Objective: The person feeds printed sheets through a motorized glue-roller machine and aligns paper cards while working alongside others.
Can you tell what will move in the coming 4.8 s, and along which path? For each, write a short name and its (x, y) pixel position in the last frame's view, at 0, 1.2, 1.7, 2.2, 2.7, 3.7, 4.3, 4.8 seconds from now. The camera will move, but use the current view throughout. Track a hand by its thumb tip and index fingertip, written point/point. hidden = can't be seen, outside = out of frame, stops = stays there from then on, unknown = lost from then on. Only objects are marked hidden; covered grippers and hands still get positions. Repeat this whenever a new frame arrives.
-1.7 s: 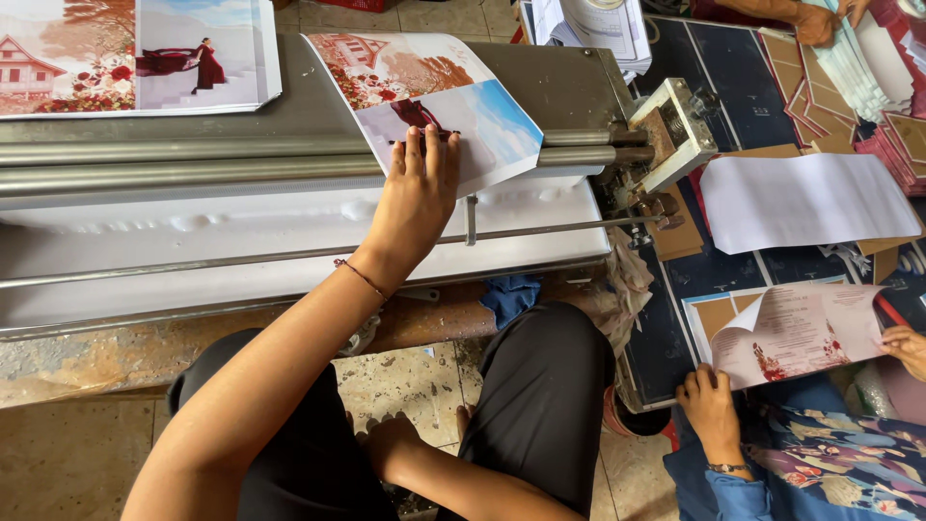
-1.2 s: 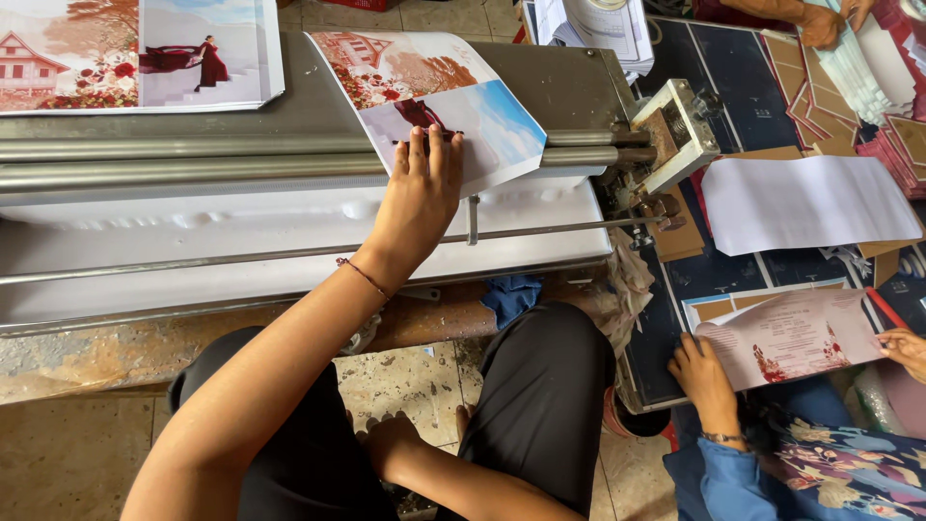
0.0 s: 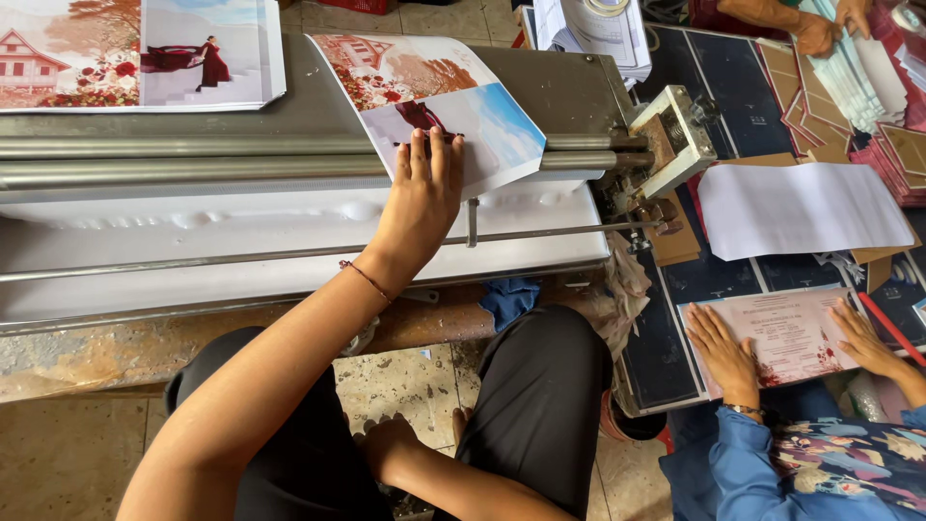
right hand: (363, 466)/(358, 451) (351, 466)/(342, 421) (357, 475)/(348, 422) (357, 469)/(347, 421) (356, 471)/(346, 420) (352, 471)/(342, 419) (357, 471)/(352, 443) (361, 471)/(360, 459)

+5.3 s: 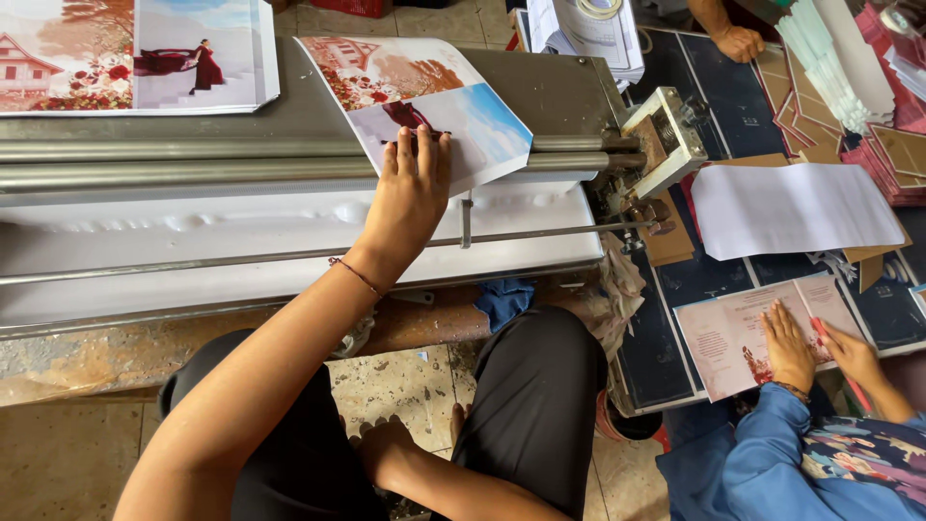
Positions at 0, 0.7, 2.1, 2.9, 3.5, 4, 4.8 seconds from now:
printed sheet with house and woman in red dress: (417, 103) (440, 108) stops
left hand: (436, 180)/(449, 139) (454, 190)/(468, 150) stops

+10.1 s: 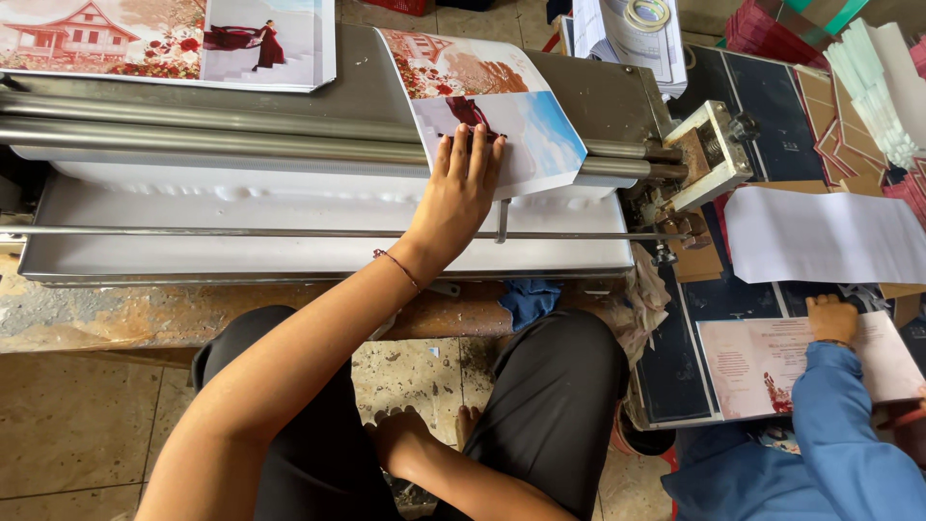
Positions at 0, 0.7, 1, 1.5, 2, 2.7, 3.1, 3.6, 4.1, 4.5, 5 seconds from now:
printed sheet with house and woman in red dress: (480, 100) (479, 99) (479, 98) (479, 99) (477, 98) (479, 98) (480, 99) (495, 105) (477, 99) (499, 105) (483, 104)

